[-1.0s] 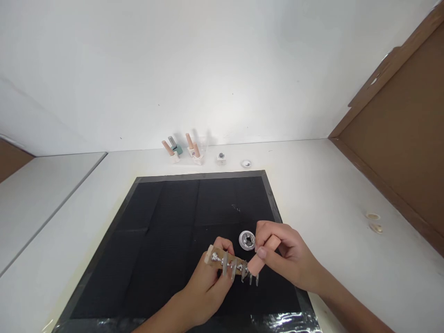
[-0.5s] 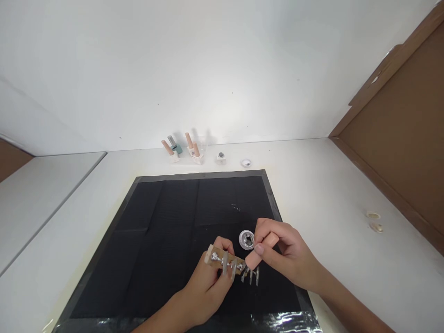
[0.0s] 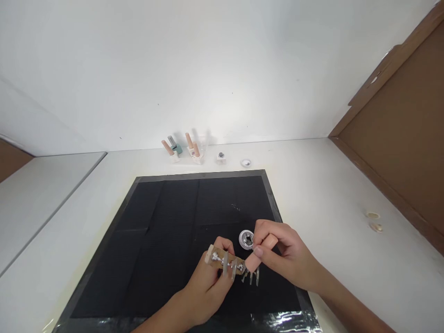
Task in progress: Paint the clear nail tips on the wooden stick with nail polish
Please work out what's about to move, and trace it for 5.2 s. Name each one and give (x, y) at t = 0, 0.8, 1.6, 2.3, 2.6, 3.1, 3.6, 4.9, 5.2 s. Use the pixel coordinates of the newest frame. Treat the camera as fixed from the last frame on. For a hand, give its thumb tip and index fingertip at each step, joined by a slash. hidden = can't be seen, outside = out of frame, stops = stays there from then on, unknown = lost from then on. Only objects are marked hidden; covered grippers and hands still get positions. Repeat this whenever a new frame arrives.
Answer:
pink nail polish brush cap: (262, 253) (263, 244) (265, 248) (264, 240) (261, 248) (261, 243) (265, 236) (263, 241) (265, 234)
left hand: (234, 260)/(233, 267) (232, 261)/(233, 268) (233, 261)/(233, 267) (232, 251)/(229, 256) (233, 251)/(230, 254) (234, 253)/(232, 257) (232, 254)/(230, 258) stops
right hand: (251, 247)/(259, 258) (254, 235)/(260, 250) (255, 236)/(263, 251) (259, 231)/(260, 242) (256, 244)/(256, 250) (254, 234)/(258, 246) (257, 227)/(262, 240) (255, 231)/(260, 243) (259, 223)/(264, 238)

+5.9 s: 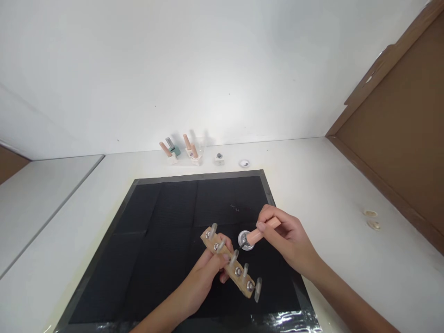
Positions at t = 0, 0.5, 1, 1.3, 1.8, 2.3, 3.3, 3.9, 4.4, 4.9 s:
wooden stick with clear nail tips: (228, 261) (230, 265) (229, 270) (231, 266) (229, 268) (230, 263) (226, 266) (227, 275) (226, 270) (230, 270)
pink nail polish brush cap: (263, 230) (260, 239) (263, 231) (260, 239) (261, 234) (258, 238) (262, 231) stops
left hand: (232, 252)/(229, 255) (234, 253)/(234, 256) (230, 253)/(232, 257) (231, 249)/(233, 255) (229, 249)/(231, 256) (228, 246)/(227, 256) (226, 248)/(226, 256) (226, 259)/(241, 255) (225, 284)/(232, 265) (232, 285)/(234, 266)
right hand: (258, 221)/(261, 233) (258, 234)/(256, 239) (259, 222)/(262, 235) (258, 237)/(255, 240) (256, 228)/(258, 237) (256, 240)/(253, 238) (258, 227)/(262, 237) (256, 222)/(259, 234) (256, 224)/(259, 234) (258, 229)/(258, 236)

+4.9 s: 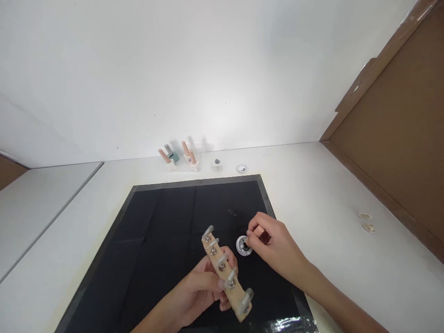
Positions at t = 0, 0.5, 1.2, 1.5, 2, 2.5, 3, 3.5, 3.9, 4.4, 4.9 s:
wooden stick with clear nail tips: (227, 274) (225, 273) (225, 263) (226, 263) (225, 264) (226, 267) (228, 264) (227, 265) stops
pink nail polish brush cap: (257, 233) (259, 232) (262, 249) (261, 247) (261, 252) (262, 239) (259, 251) (263, 247) (260, 243) (258, 250) (263, 241)
left hand: (228, 288)/(231, 270) (229, 287)/(233, 270) (237, 273)/(232, 264) (238, 273)/(234, 264) (237, 274)/(233, 265) (238, 277)/(234, 266) (245, 275)/(236, 265) (244, 275)/(236, 265) (244, 276)/(236, 267) (237, 277)/(234, 266) (233, 277)/(233, 266)
right hand: (254, 234)/(253, 241) (254, 230)/(257, 239) (258, 241)/(260, 250) (253, 240)/(258, 247) (255, 243)/(259, 252) (256, 230)/(261, 240) (251, 244)/(258, 253) (255, 238)/(262, 249) (253, 236)/(259, 245) (251, 243)/(257, 251) (257, 230)/(261, 242)

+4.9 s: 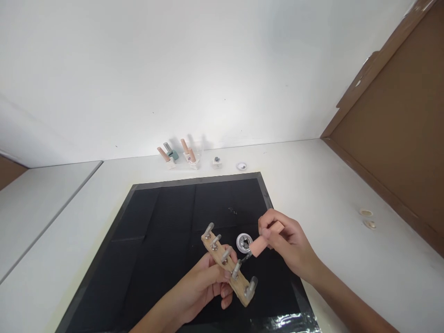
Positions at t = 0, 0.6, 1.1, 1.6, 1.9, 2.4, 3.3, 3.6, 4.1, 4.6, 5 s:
wooden stick with clear nail tips: (228, 266) (227, 266) (228, 260) (225, 263) (222, 258) (224, 265) (224, 259) (222, 255) stops
pink nail polish brush cap: (266, 239) (264, 234) (258, 244) (263, 231) (264, 227) (264, 225) (261, 224) (259, 224) (260, 239) (261, 242) (261, 243)
left hand: (235, 276)/(235, 265) (234, 275)/(234, 267) (229, 265)/(234, 252) (226, 266)/(231, 255) (228, 266)/(230, 254) (234, 271)/(237, 267) (235, 275)/(238, 263) (229, 267)/(234, 259) (228, 263)/(234, 254) stops
right hand: (260, 228)/(264, 240) (258, 225)/(263, 234) (255, 239)/(255, 244) (259, 226)/(261, 234) (260, 222)/(263, 230) (260, 221)/(263, 228) (257, 220)/(259, 224) (259, 221)/(258, 222) (263, 239)/(259, 238) (262, 242)/(261, 244) (265, 247)/(264, 250)

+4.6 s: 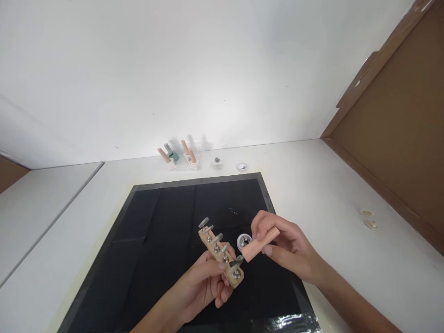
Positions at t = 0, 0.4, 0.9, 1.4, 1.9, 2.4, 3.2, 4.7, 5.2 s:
wooden stick with clear nail tips: (221, 256) (221, 255) (221, 258) (221, 255) (222, 257) (223, 258) (222, 258) (221, 257) (206, 295)
pink nail polish brush cap: (261, 244) (261, 245) (266, 239) (267, 246) (267, 239) (267, 244) (268, 234) (267, 229) (265, 256)
left hand: (229, 263)/(233, 256) (228, 262)/(232, 256) (228, 267)/(233, 261) (234, 265)/(235, 258) (235, 268)/(235, 260) (238, 268)/(237, 261) (234, 269)/(235, 260) (232, 267)/(234, 260) (222, 315)/(226, 296)
right hand: (262, 244)/(261, 246) (265, 249)/(264, 252) (270, 242)/(270, 240) (264, 244)/(270, 245) (263, 237)/(270, 241) (264, 242)/(269, 243) (263, 229)/(268, 233) (263, 226)/(268, 227) (258, 250)/(267, 253)

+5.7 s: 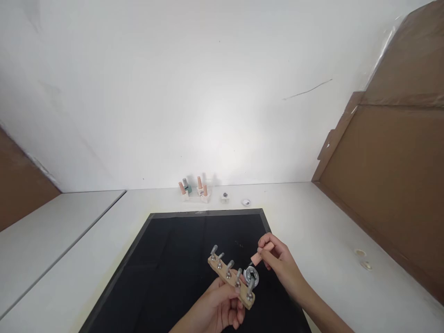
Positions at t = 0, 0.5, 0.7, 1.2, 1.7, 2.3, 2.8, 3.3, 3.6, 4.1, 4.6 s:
wooden stick with clear nail tips: (231, 280) (220, 280) (223, 281) (242, 275) (235, 255) (232, 243) (234, 241) (235, 241) (236, 241) (236, 243) (236, 245)
pink nail polish brush cap: (262, 253) (260, 245) (268, 249) (289, 243) (269, 234) (259, 233) (258, 231) (258, 233) (260, 233) stops
left hand: (243, 288)/(243, 283) (231, 288)/(232, 281) (234, 289)/(236, 283) (256, 282)/(254, 278) (245, 259)/(245, 258) (240, 246)/(241, 246) (241, 242)/(243, 243) (242, 244)/(243, 244) stops
right hand: (256, 247)/(263, 250) (254, 236)/(260, 242) (260, 239)/(267, 245) (283, 234)/(288, 239) (264, 226)/(266, 230) (253, 229)/(251, 233) (252, 228)/(252, 232) (253, 229)/(252, 234) (255, 229)/(254, 233) (255, 231)/(254, 236) (255, 232)/(254, 237)

